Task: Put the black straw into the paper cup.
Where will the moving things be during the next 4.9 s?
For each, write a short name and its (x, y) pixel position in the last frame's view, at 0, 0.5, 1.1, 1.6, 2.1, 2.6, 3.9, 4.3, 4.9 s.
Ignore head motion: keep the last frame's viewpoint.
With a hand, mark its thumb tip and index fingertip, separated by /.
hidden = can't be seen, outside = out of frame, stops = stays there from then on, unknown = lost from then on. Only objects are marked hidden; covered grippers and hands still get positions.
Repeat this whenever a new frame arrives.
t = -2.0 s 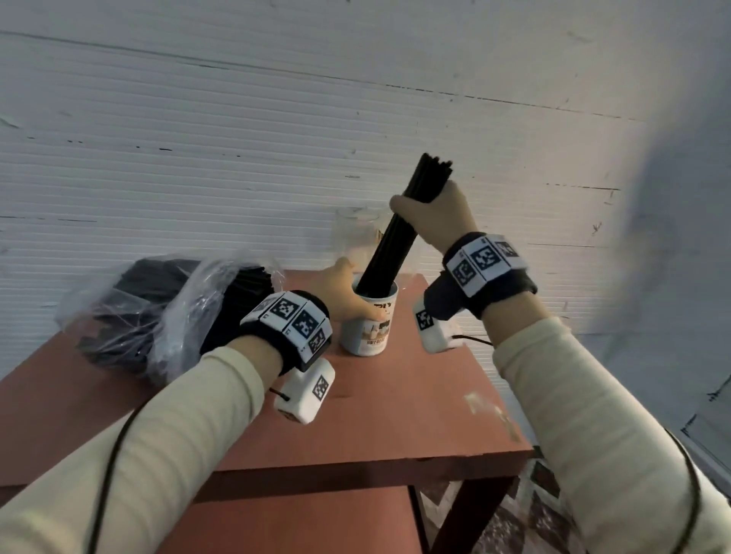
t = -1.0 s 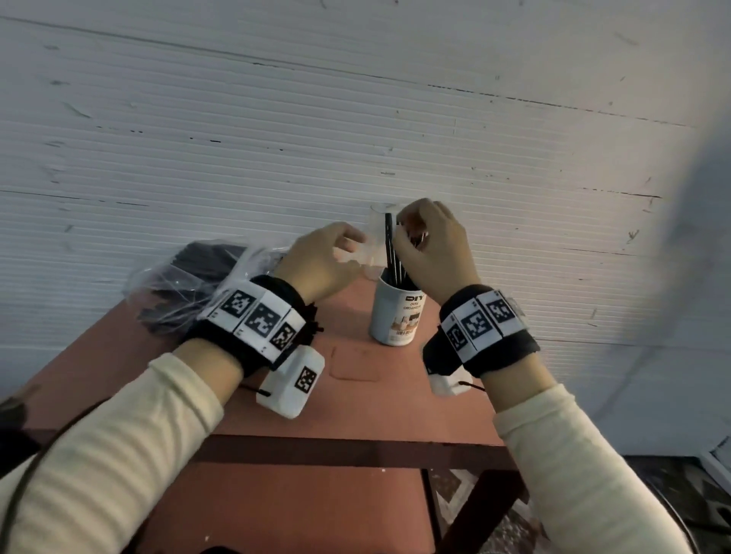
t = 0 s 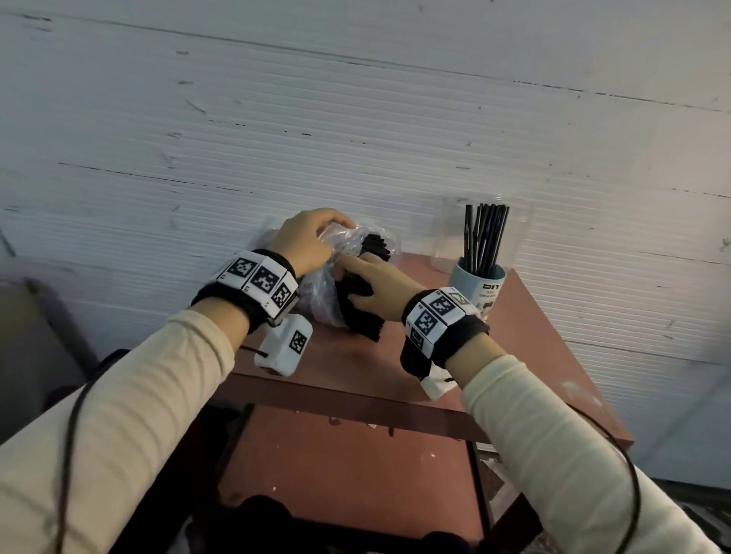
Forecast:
bundle of black straws: (356, 286) (377, 288) (377, 284) (399, 292) (439, 289) (435, 253) (466, 285) (460, 288) (452, 281)
left hand: (324, 249)/(356, 230) (321, 258)/(350, 234) (327, 258)/(352, 232) (406, 278)/(409, 242) (431, 301)/(431, 292) (435, 265)/(425, 269) (508, 310)/(492, 311) (492, 302)/(482, 297) (486, 294)/(470, 316)
right hand: (353, 297)/(337, 275) (379, 301)/(371, 279) (371, 290)/(355, 275) (418, 296)/(401, 280) (459, 295)/(443, 271) (418, 323)/(418, 316) (463, 221)/(447, 211) (452, 235)/(447, 220) (448, 252)/(488, 189)

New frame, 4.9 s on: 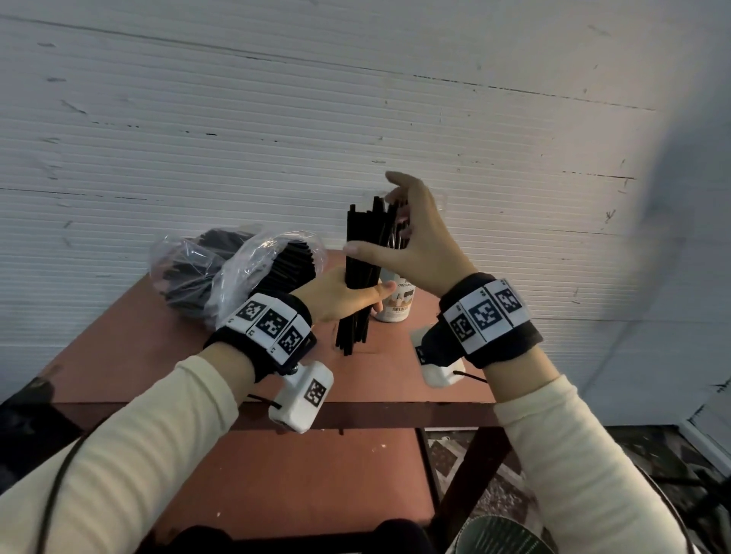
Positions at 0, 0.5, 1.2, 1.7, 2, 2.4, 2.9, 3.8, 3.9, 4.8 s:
bundle of black straws: (362, 274) (399, 239) (417, 208) (408, 232) hidden hidden hidden hidden hidden hidden
bundle of black straws: hidden hidden hidden hidden hidden hidden hidden (254, 280) (251, 284) (275, 274)
left hand: (396, 283)/(385, 307) (423, 266)/(412, 250) (414, 285)/(405, 262) (411, 284)/(406, 253) (413, 282)/(396, 246) (421, 281)/(389, 248) (273, 241)/(277, 226) (226, 222)/(255, 217) (222, 235)/(251, 226) (240, 253)/(253, 228)
right hand: (348, 247)/(384, 181) (385, 215)/(395, 218) (402, 192)/(423, 194) (394, 199)/(423, 161) (391, 191)/(389, 182) (391, 177)/(394, 159) (322, 231)/(313, 227) (256, 285)/(235, 265) (255, 282)/(232, 266) (275, 277)/(261, 263)

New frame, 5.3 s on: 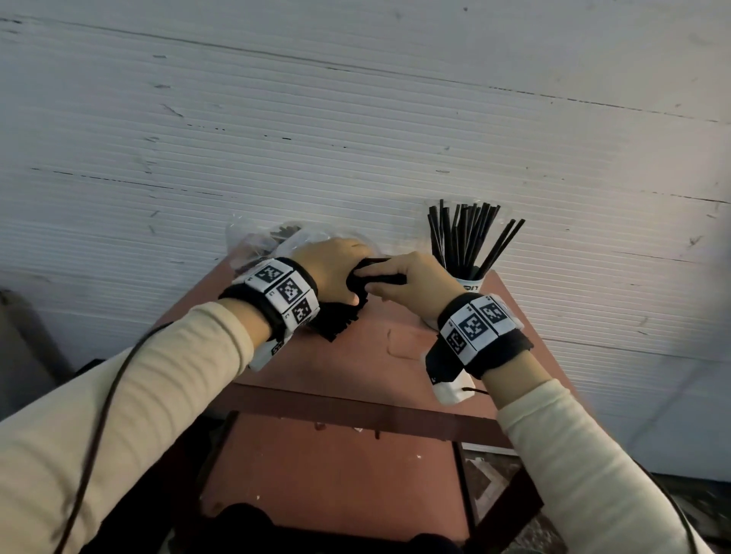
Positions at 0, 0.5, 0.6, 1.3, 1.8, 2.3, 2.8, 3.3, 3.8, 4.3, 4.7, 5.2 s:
bundle of black straws: (363, 281) (406, 251) (414, 239) (450, 280) (437, 279) (434, 293) (434, 285) (478, 262) (509, 212) (489, 214) (472, 234) hidden
left hand: (361, 296)/(373, 263) (410, 265)/(404, 263) (428, 249)/(420, 250) (501, 273)/(472, 231) (464, 262)/(469, 250) (471, 308)/(460, 307) (482, 294)/(456, 313) (503, 314)/(478, 278) (492, 292)/(454, 253) (479, 297)/(471, 268) (478, 296)/(468, 257) (478, 295)/(466, 254)
right hand: (368, 287)/(354, 271) (418, 252)/(409, 224) (437, 224)/(434, 190) (457, 207)/(446, 194) (432, 227)/(439, 188) (433, 248)/(433, 236) (436, 244)/(459, 194) (460, 253)/(465, 253) (497, 191)/(505, 199) (467, 203)/(485, 209) (476, 201)/(496, 163) (458, 183)/(454, 154)

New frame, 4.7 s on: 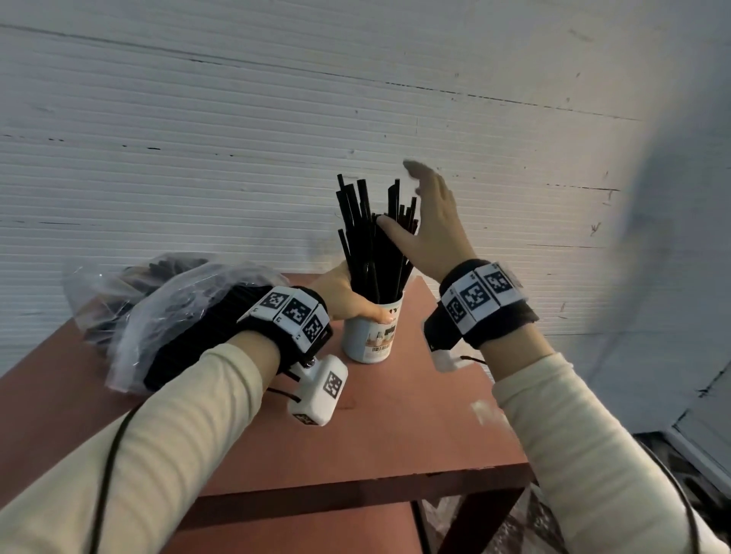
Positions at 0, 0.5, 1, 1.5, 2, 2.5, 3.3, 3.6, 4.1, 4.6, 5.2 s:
bundle of black straws: hidden hidden hidden hidden hidden (194, 333) (194, 329) (232, 331) (278, 307) (337, 304) (337, 335)
left hand: (396, 322)/(384, 274) (395, 321)/(381, 272) (397, 317)/(375, 281) (276, 271)/(291, 252) (161, 326)/(187, 297) (138, 294)/(167, 276) (143, 300)/(166, 272) (184, 320)/(197, 271) (293, 306)/(284, 310) (388, 297)/(372, 313) (381, 353)/(369, 354)
right hand: (380, 214)/(397, 168) (352, 196)/(345, 161) (376, 218)/(372, 192) (313, 281)/(314, 282) (270, 366)/(260, 358) (174, 344)/(181, 315) (204, 342)/(169, 329) (250, 343)/(211, 331) (281, 323)/(260, 282) (356, 188)/(346, 121) (316, 281)/(309, 260)

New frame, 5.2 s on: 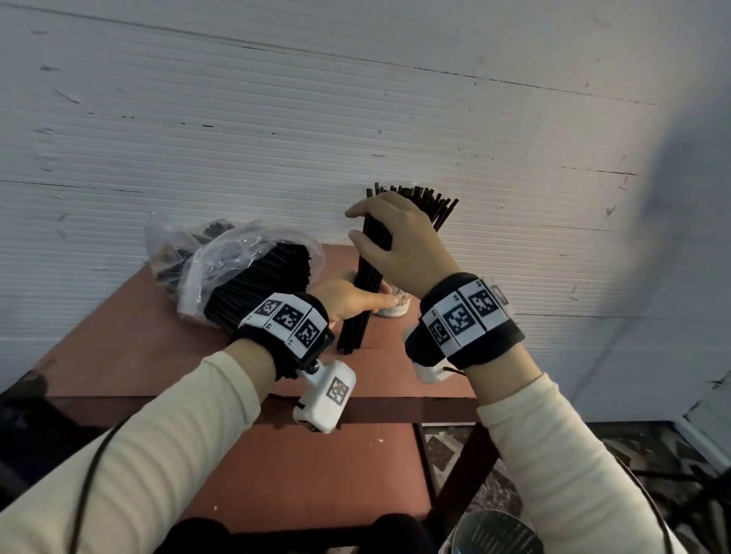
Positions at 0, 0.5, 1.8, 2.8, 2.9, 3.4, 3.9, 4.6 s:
bundle of black straws: (367, 280) (390, 269) (414, 203) hidden hidden hidden hidden hidden
left hand: (401, 299)/(392, 301) (432, 290)/(412, 298) (419, 279)/(408, 243) (419, 280)/(399, 245) (416, 281)/(398, 245) (416, 280)/(395, 246) (340, 247)/(357, 227) (228, 269)/(242, 247)
right hand: (353, 232)/(347, 216) (359, 270)/(368, 253) (396, 192)/(427, 162) (396, 185)/(386, 174) (395, 180)/(387, 156) (394, 196)/(389, 194) (372, 197)/(372, 180) (239, 290)/(248, 296)

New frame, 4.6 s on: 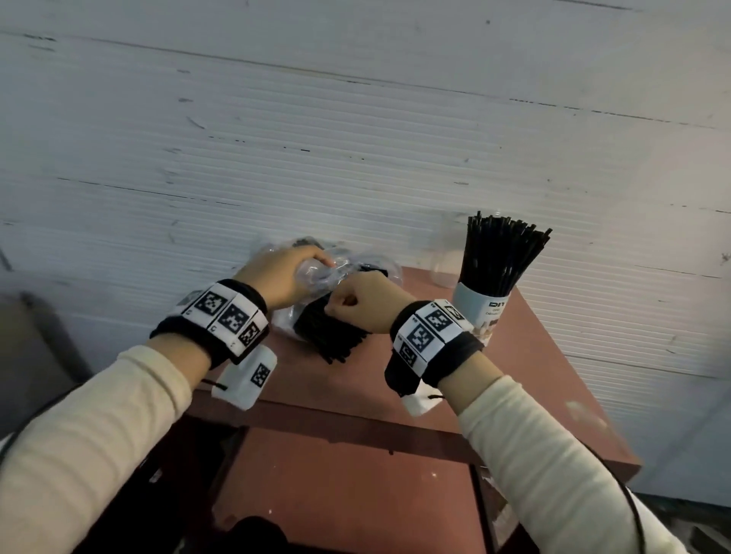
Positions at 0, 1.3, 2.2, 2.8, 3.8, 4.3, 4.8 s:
bundle of black straws: hidden (351, 284) (466, 257) (443, 310) (426, 305) (439, 311) (511, 253)
left hand: (321, 285)/(335, 266) (301, 264)/(317, 237) (475, 276)/(467, 264) (477, 310)/(465, 293) (462, 321)/(448, 317) (465, 339)/(452, 332) (506, 312)/(473, 253)
right hand: (329, 306)/(335, 313) (355, 293)/(336, 282) (499, 226)/(492, 187) (429, 255)/(425, 232) (416, 264)/(421, 247) (425, 309)/(437, 247) (492, 230)/(499, 234)

